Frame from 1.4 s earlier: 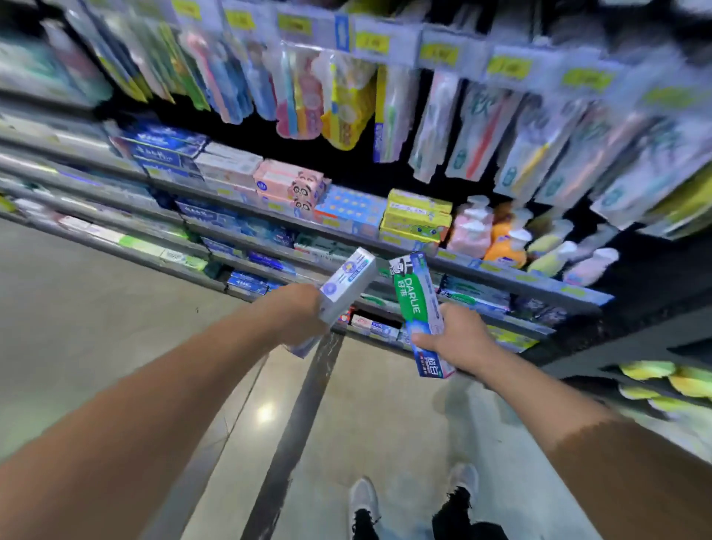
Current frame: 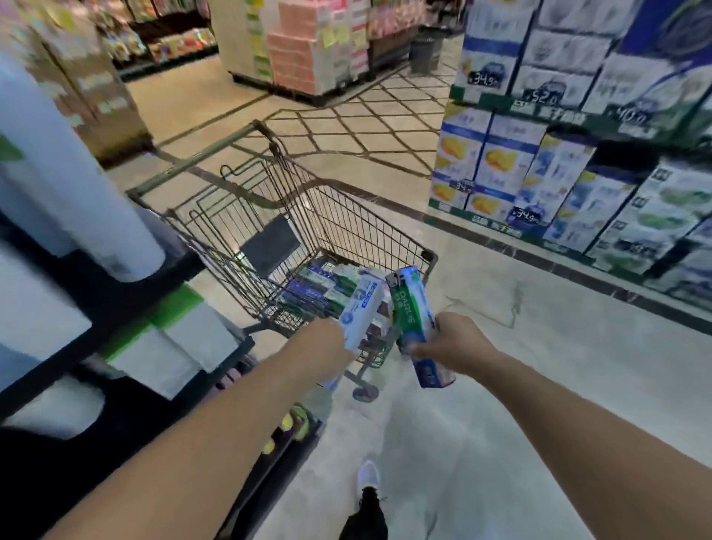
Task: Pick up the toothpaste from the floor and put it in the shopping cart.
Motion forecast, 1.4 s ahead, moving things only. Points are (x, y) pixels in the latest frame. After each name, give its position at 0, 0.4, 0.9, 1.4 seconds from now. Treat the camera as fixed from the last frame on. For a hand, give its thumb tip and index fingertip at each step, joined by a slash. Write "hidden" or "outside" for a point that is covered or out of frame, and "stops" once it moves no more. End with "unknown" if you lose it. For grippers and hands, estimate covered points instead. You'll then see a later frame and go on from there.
white and blue toothpaste box: (355, 322) (355, 223) (330, 236) (346, 286)
green and blue Darlie toothpaste box: (417, 325) (413, 238) (384, 215) (382, 265)
left hand: (354, 349)/(331, 354) (357, 242)/(340, 246) (340, 245)/(329, 256) (359, 292)/(353, 295)
right hand: (404, 347)/(431, 340) (404, 256)/(425, 250) (385, 228)/(396, 218) (388, 266)/(392, 264)

